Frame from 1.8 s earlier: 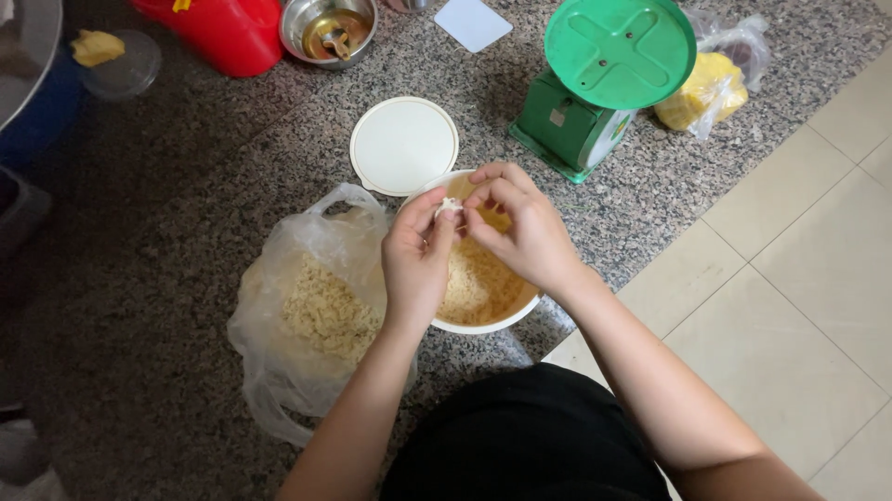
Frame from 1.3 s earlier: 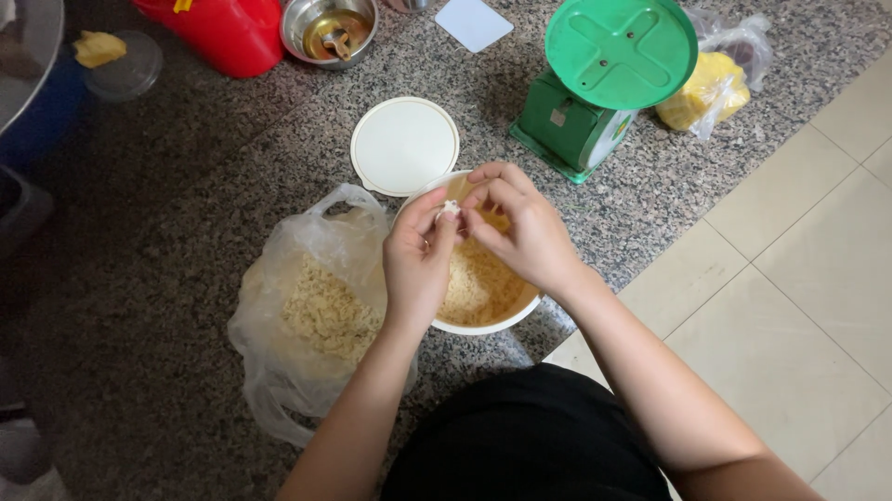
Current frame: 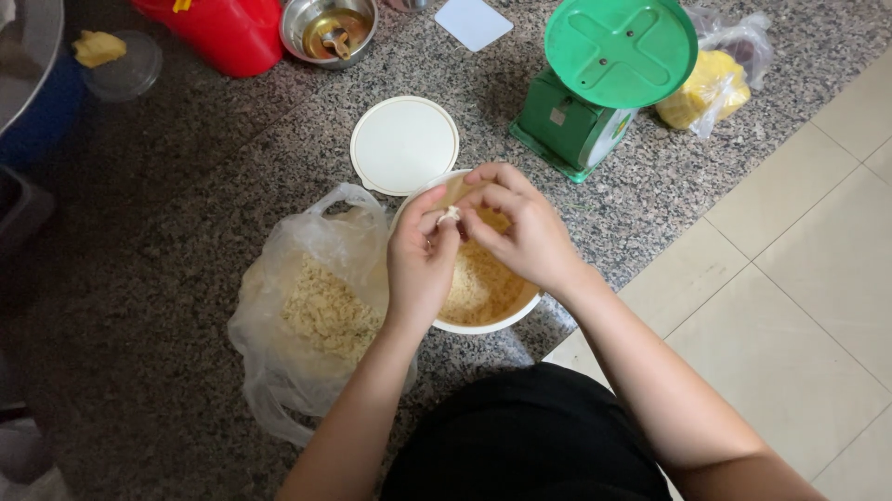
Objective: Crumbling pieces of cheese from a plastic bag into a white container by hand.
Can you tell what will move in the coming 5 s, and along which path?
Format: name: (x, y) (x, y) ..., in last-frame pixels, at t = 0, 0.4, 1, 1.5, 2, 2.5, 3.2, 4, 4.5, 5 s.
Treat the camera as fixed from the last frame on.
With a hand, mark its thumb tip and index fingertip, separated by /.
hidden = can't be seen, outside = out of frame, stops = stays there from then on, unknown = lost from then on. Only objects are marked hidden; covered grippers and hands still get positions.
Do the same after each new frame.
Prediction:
left hand: (448, 224)/(442, 189) (441, 218)/(441, 192) (447, 221)/(440, 188) (443, 222)/(437, 190) (445, 222)/(439, 189) (441, 224)/(435, 188) (448, 213)/(448, 200) (448, 216)/(446, 216) (451, 222)/(445, 219) (437, 220)/(434, 217)
right hand: (462, 214)/(462, 211) (484, 190)/(483, 195) (467, 207)/(467, 203) (493, 187)/(490, 188) (462, 216)/(463, 211) (494, 185)/(490, 188) (472, 201)/(472, 202) (458, 215)/(459, 214) (461, 217)/(460, 215) (489, 194)/(487, 195)

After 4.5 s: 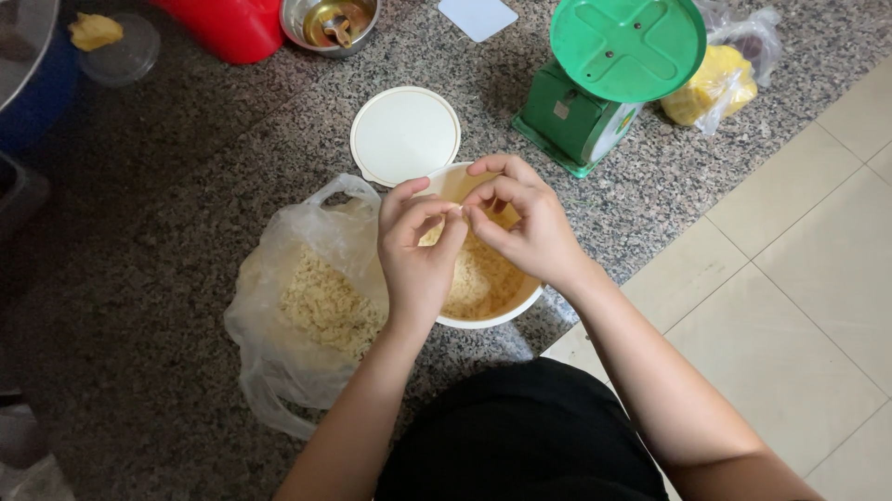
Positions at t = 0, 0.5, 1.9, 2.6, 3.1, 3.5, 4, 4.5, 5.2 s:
small white cheese piece: hidden hidden hidden hidden (464, 219) (459, 204) (464, 199) (457, 205) (453, 208)
left hand: (458, 214)/(452, 211) (444, 212)/(441, 209) (437, 245)/(450, 247) (443, 227)/(446, 239) (457, 221)/(454, 221) (448, 209)/(447, 207) (449, 210)/(449, 206) (447, 213)/(447, 208) (442, 218)/(442, 208)
right hand: (468, 210)/(467, 207) (497, 188)/(496, 188) (490, 178)/(484, 170) (492, 177)/(484, 176) (484, 186)/(481, 185) (466, 209)/(468, 200) (491, 185)/(492, 188) (472, 209)/(469, 193) (477, 196)/(478, 179)

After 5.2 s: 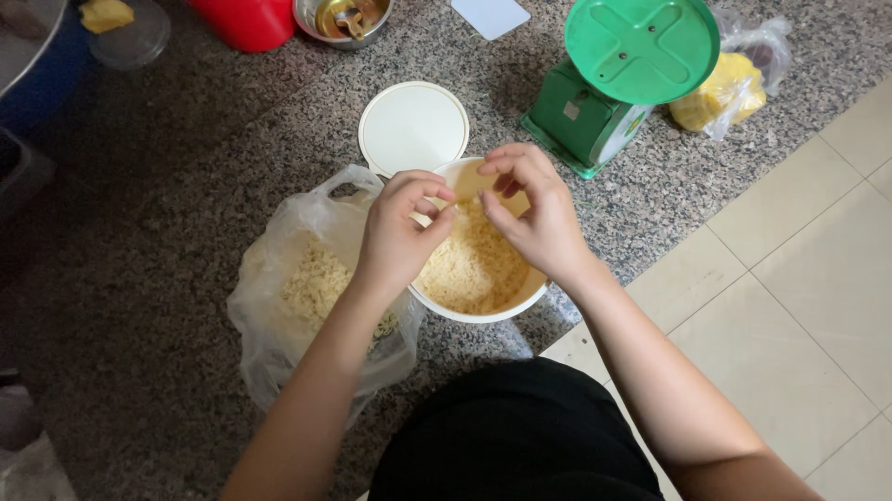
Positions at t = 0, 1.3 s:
left hand: (446, 212)/(446, 202) (309, 312)/(311, 296)

